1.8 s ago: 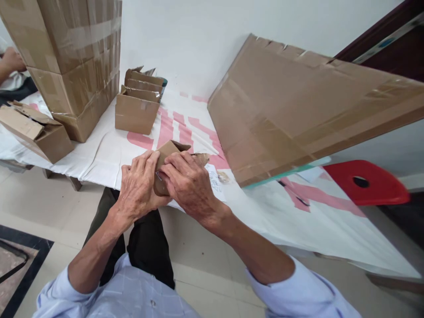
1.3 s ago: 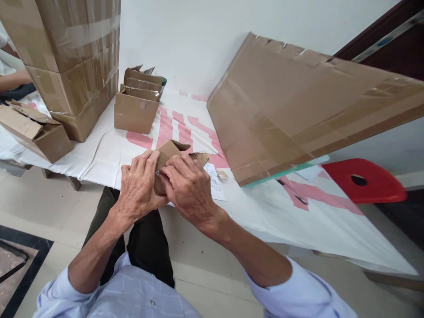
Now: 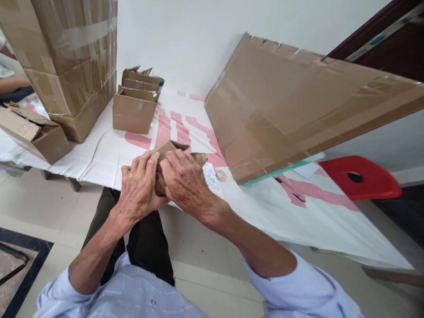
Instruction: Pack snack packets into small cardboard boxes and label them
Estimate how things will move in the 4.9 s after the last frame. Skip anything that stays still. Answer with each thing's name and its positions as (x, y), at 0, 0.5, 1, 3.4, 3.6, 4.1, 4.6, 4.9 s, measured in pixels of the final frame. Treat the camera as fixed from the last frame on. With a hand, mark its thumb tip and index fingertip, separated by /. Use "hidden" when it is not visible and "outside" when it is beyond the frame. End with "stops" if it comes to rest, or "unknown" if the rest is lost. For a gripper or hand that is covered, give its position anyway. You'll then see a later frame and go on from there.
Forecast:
small cardboard box with torn flaps: (172, 164) (173, 164) (173, 164) (137, 162) (131, 166) (132, 170) stops
left hand: (164, 192)/(159, 154) (164, 191)/(160, 153) (163, 191)/(160, 154) (124, 188)/(108, 147) (117, 186)/(99, 150) (112, 188)/(103, 161) (117, 188)/(112, 159) (122, 181)/(116, 162)
right hand: (169, 169)/(159, 170) (165, 168)/(159, 172) (166, 169)/(159, 175) (208, 185)/(203, 186) (209, 186)/(203, 188) (171, 170)/(170, 161) (169, 184)/(165, 184) (150, 175)/(143, 169)

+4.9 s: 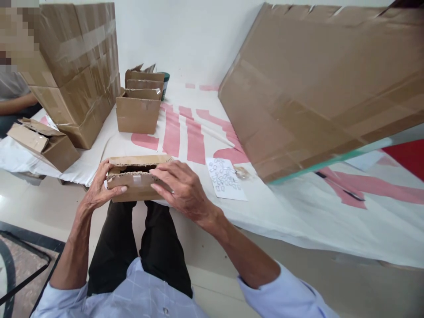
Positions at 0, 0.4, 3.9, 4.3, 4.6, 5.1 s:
small cardboard box with torn flaps: (138, 178) (141, 177) hidden (143, 171) stops
crumpled wad of clear tape: (241, 172) (241, 172) (257, 158) (247, 183) (196, 234) (178, 275)
small white label: hidden hidden hidden hidden (180, 236) (161, 287)
left hand: (126, 188)/(121, 167) (123, 177)/(121, 168) unknown
right hand: (154, 181)/(147, 175) (139, 179)/(134, 187) (250, 157)/(254, 158) (249, 182)/(246, 178) (207, 246)/(205, 226) (192, 293)/(176, 261)

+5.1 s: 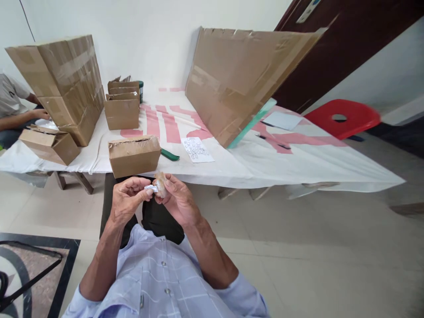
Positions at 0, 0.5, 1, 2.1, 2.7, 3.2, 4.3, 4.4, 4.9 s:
crumpled wad of clear tape: (160, 185) (185, 177) (215, 175) (216, 176) (223, 170) (199, 169) (149, 190) (149, 190) (141, 193)
small white label: (150, 189) (163, 179) (200, 133) hidden hidden hidden hidden hidden hidden
left hand: (155, 191)/(150, 186) (167, 180)/(160, 176) (199, 133)/(200, 133) (204, 136)/(207, 137) (228, 128)/(223, 133) (202, 168)/(192, 164) (129, 182)/(138, 181) (120, 184)/(125, 178) (141, 198)/(141, 192)
right hand: (165, 181)/(159, 182) (191, 173)/(184, 174) (224, 171)/(213, 176) (224, 172)/(213, 178) (232, 167)/(222, 172) (205, 166)/(200, 170) (151, 186)/(154, 188) (150, 185)/(153, 187) (141, 198)/(147, 192)

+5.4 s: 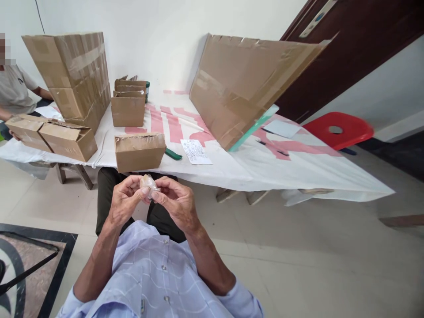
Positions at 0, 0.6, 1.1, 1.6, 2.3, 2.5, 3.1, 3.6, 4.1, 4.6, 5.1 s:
crumpled wad of clear tape: (148, 185) (146, 186) (149, 187) (156, 191) (155, 191) (151, 188) (155, 187) (150, 187) (155, 188) (152, 188) (156, 188)
left hand: (150, 188)/(148, 184) (148, 187)/(144, 184) (150, 189)/(148, 187) (160, 197)/(158, 199) (152, 190)/(154, 186) (147, 185)/(150, 182) (152, 187)/(156, 179) (149, 181)/(149, 179) (155, 184)/(153, 180) (153, 181)/(151, 181) (161, 182)/(155, 184)
right hand: (150, 193)/(151, 190) (159, 184)/(160, 193) (156, 188)/(158, 197) (157, 197)/(151, 197) (147, 201)/(151, 197) (156, 195)/(146, 191) (154, 187)/(151, 188) (158, 190)/(147, 191) (159, 186)/(150, 189) (156, 196)/(148, 189) (153, 188)/(151, 183)

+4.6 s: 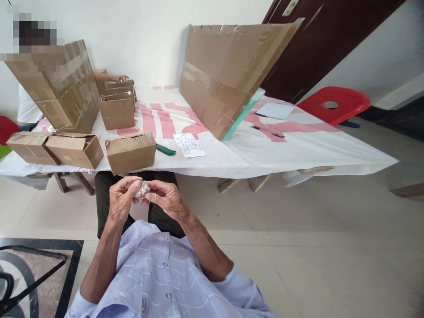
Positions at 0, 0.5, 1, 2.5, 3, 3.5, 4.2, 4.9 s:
small cardboard box with torn flaps: (131, 153) (131, 153) (131, 153) (131, 153) (131, 153) (131, 153) (133, 151) (146, 150)
crumpled wad of clear tape: (142, 189) (146, 188) (144, 187) (164, 175) (195, 158) (218, 137) (212, 139) (206, 142)
left hand: (141, 182)/(142, 182) (148, 182)/(146, 185) (146, 181)/(143, 185) (163, 172)/(161, 170) (181, 178)/(181, 166) (141, 173)/(143, 170) (118, 153)/(113, 148) (131, 165)/(129, 141)
right hand: (145, 196)/(140, 190) (142, 189)/(143, 184) (140, 187)/(143, 187) (161, 175)/(161, 173) (197, 156)/(195, 159) (217, 136)/(217, 142) (179, 131)/(179, 131) (156, 153)/(159, 144)

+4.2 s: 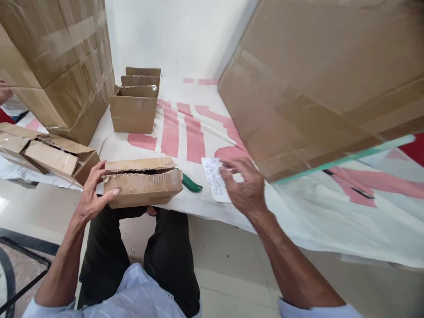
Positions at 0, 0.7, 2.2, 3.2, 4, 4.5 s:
small cardboard box with torn flaps: (142, 183) (161, 185) (148, 192) (148, 181) stops
red snack packet: hidden (156, 189) (145, 191) (142, 136) (134, 130) (158, 63)
left hand: (118, 190)/(113, 174) (135, 219)/(137, 178) (124, 221)/(114, 173) (116, 147)/(115, 141) (121, 127)/(111, 140) (117, 70)/(115, 56)
right hand: (220, 169)/(217, 166) (176, 199)/(184, 189) (157, 185)/(160, 190) (224, 107)/(179, 107) (142, 131)/(149, 135) (182, 85)/(183, 75)

